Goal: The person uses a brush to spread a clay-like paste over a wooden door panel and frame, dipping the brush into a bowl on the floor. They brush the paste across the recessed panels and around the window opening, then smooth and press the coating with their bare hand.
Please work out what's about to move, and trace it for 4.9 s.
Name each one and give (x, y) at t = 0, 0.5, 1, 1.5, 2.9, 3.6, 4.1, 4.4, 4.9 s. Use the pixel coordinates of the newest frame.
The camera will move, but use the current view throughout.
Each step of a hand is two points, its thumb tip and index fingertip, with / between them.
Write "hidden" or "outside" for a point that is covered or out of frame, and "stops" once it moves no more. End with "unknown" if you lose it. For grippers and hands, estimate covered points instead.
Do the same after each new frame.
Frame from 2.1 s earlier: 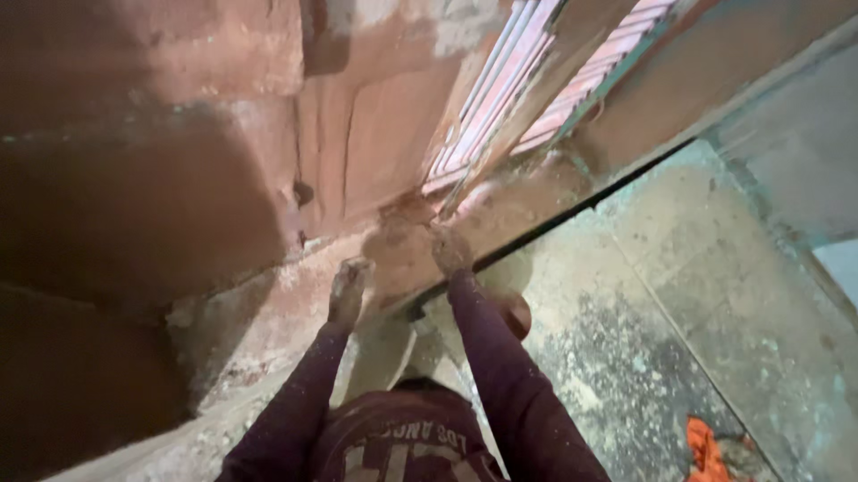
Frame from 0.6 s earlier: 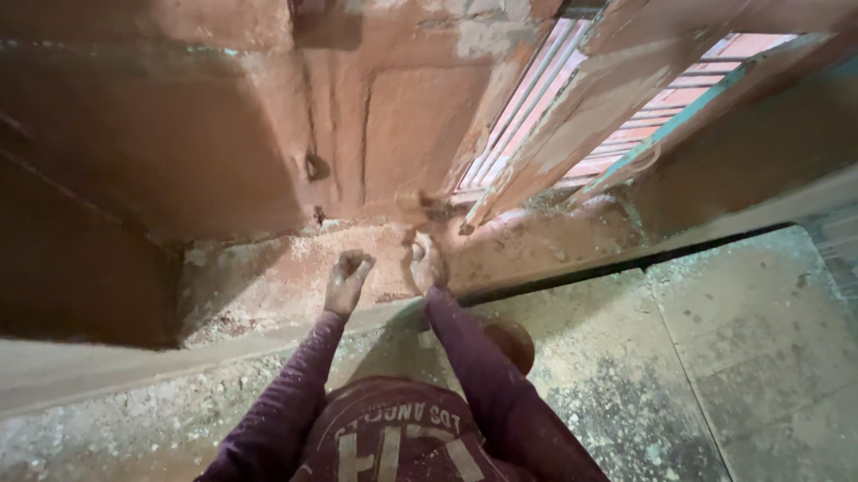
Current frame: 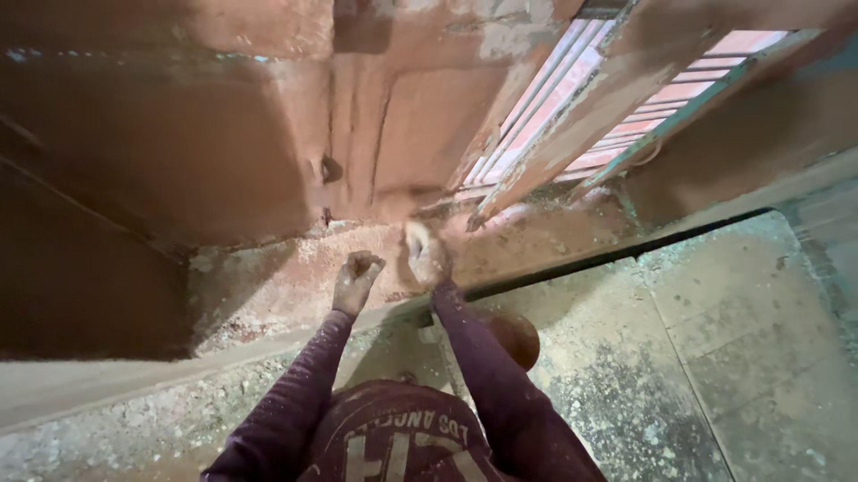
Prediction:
wide paintbrush with wooden handle: (406, 220) (388, 237) (410, 246) (467, 177) (485, 130) (570, 16) (503, 125) (529, 76) (516, 101)
left hand: (386, 254)/(376, 246) (364, 250)/(356, 241) (385, 246)/(382, 241) (410, 249)/(408, 245) (446, 173)/(433, 149) (432, 192)/(424, 171) (414, 190)/(405, 166) (405, 198)/(397, 175) (393, 204)/(389, 184)
right hand: (411, 228)/(413, 210) (400, 240)/(400, 217) (414, 242)/(420, 228) (479, 194)/(482, 191) (495, 155)/(499, 140) (568, 99)/(574, 79) (540, 112)/(544, 103) (539, 137)/(542, 113) (530, 159)/(537, 142)

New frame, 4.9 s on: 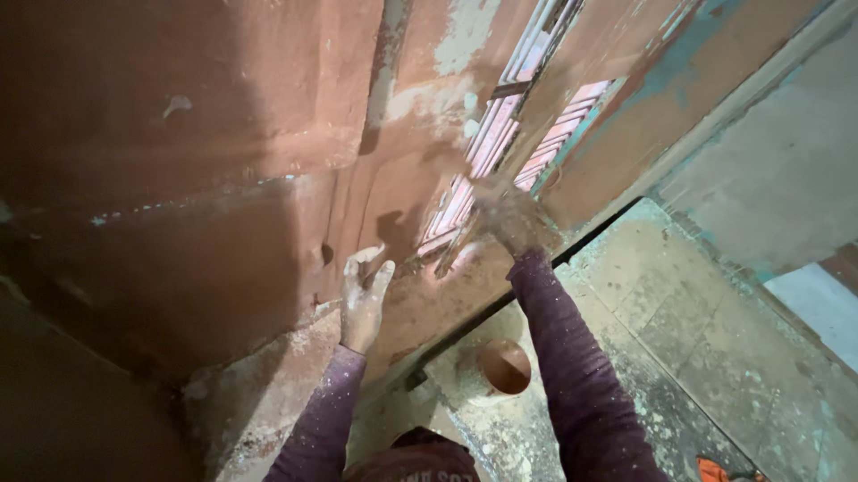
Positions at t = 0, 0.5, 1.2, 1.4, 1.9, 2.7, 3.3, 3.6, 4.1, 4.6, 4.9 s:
wide paintbrush with wooden handle: (456, 166) (451, 187) (491, 108) (444, 206) (451, 202) (457, 228) (476, 140) (461, 213) (460, 220) (468, 178) (459, 163)
left hand: (389, 268)/(379, 254) (374, 269)/(366, 258) (404, 270)/(394, 260) (407, 268)/(397, 258) (415, 266)/(403, 257) (438, 272)/(422, 258) (414, 273)/(398, 259) (408, 271)/(392, 259) (402, 270)/(393, 261) (397, 270)/(386, 261) (405, 278)/(395, 270)
right hand: (479, 205)/(480, 191) (479, 216)/(476, 200) (496, 206)/(498, 176) (470, 221)/(454, 197) (470, 210)/(460, 186) (470, 225)/(455, 207) (501, 206)/(496, 171) (486, 207)/(483, 198) (495, 208)/(494, 197) (487, 206)/(490, 192) (500, 198)/(505, 187)

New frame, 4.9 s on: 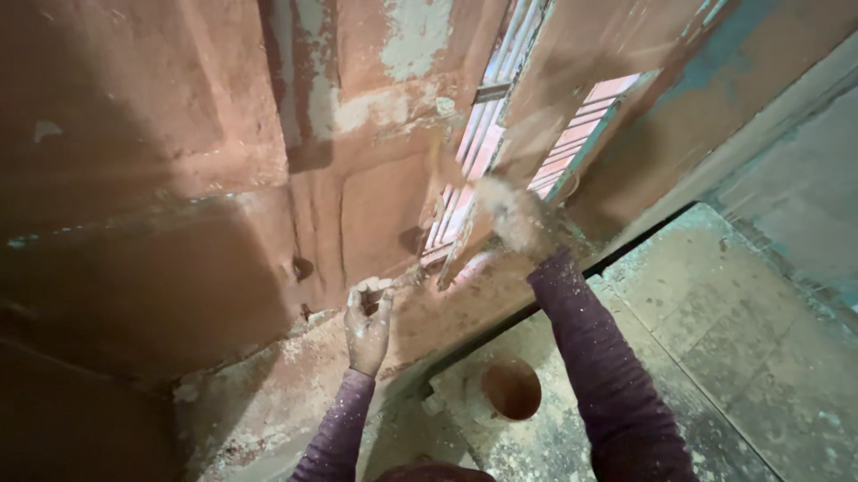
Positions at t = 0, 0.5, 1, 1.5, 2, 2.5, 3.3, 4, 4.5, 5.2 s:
wide paintbrush with wooden handle: (452, 171) (451, 180) (502, 80) (490, 91) (452, 148) (455, 155) (336, 304) (319, 307) (330, 339) (338, 303)
left hand: (389, 294)/(379, 284) (395, 302)/(388, 293) (386, 294)/(377, 289) (403, 297)/(398, 293) (370, 299)/(366, 297) (358, 301)/(357, 299) (293, 309)/(294, 309) (282, 306)/(274, 306) (274, 305)/(267, 303) (284, 316)/(272, 314)
right hand: (496, 210)/(503, 197) (487, 218)/(474, 191) (520, 175)/(538, 133) (518, 173)/(518, 140) (492, 220)/(482, 185) (479, 221)/(472, 183) (383, 305)/(370, 288) (336, 335)/(336, 315) (325, 340)/(325, 322) (346, 336)/(348, 315)

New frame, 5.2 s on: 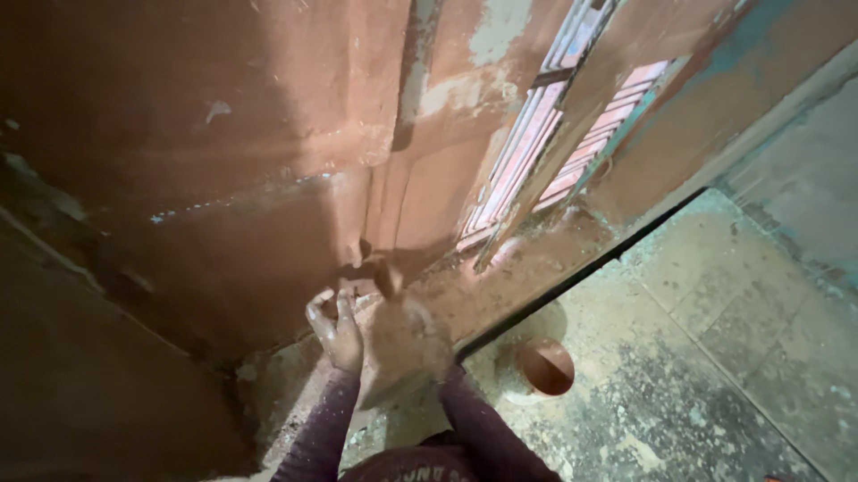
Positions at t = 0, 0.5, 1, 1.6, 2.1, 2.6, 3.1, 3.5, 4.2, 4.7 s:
wide paintbrush with wooden handle: (391, 284) (296, 247) (321, 240) (172, 333) (185, 304) (451, 222) (440, 287) (460, 175) (479, 227) (544, 274)
left hand: (343, 296)/(330, 295) (334, 307)/(321, 303) (318, 316)/(306, 312) (330, 321)/(323, 318) (343, 306)/(334, 302) (368, 306)/(362, 306) (403, 308)/(394, 305) (410, 307)/(400, 305) (405, 301)/(400, 299) (444, 319)/(446, 318)
right hand: (402, 314)/(401, 295) (331, 310)/(324, 292) (355, 309)/(361, 274) (288, 353)/(284, 306) (283, 344)/(270, 300) (459, 267)/(468, 237) (448, 274)/(446, 253) (483, 247)/(480, 228) (497, 244)/(490, 234) (549, 313)/(536, 306)

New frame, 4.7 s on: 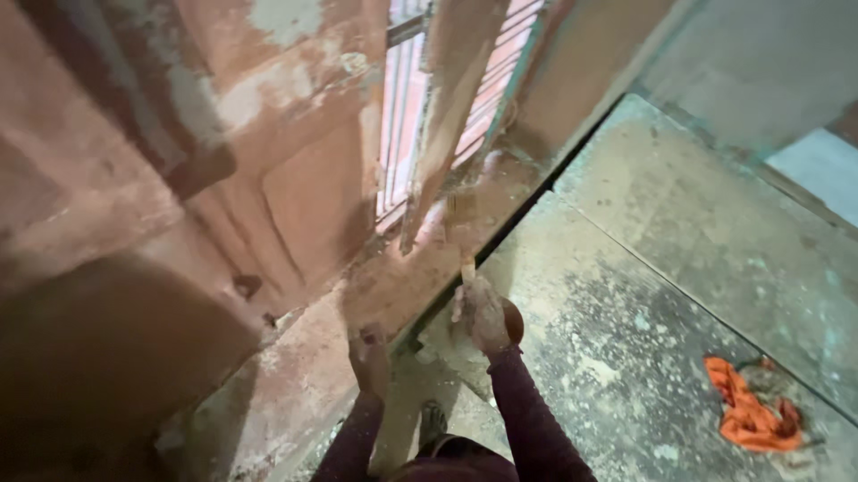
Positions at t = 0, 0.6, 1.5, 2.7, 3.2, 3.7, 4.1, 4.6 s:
wide paintbrush with wooden handle: (465, 244) (504, 336) (501, 344) (505, 332) (529, 359) (527, 352) (524, 365) (509, 365)
left hand: (370, 321)/(372, 319) (418, 338)/(409, 337) (487, 362)/(490, 333) (481, 365)/(487, 334) (504, 370)/(506, 338) (520, 363)/(526, 334) (511, 376)/(514, 350) (460, 410)/(452, 389)
right hand: (478, 285)/(465, 279) (495, 346)/(496, 343) (513, 346)/(501, 334) (516, 331)/(505, 326) (547, 391)/(538, 370) (552, 362)/(541, 364) (542, 407)/(549, 388) (492, 375)/(496, 359)

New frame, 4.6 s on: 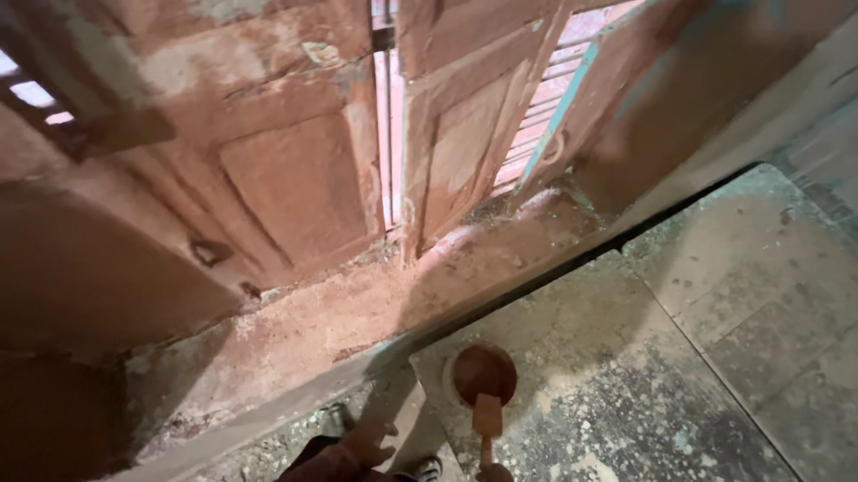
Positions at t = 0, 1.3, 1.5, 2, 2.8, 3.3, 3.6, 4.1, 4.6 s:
wide paintbrush with wooden handle: (487, 422) (402, 204) (386, 215) (395, 204) (383, 154) (394, 203) (395, 163) (390, 237) (384, 253)
left hand: (408, 447)/(411, 421) (382, 245)/(379, 214) (444, 214)/(434, 185) (472, 217)/(445, 206) (355, 263)/(345, 252) (372, 269)/(364, 267) (370, 270)/(362, 262) (365, 273)/(356, 274) (349, 281)/(338, 279)
right hand: (462, 425)/(477, 410) (411, 247)/(421, 233) (406, 265)/(416, 263) (409, 255)/(416, 248) (401, 204)/(404, 172) (402, 230)/(411, 209) (403, 214)/(415, 193) (394, 254)/(404, 242) (382, 250)/(392, 246)

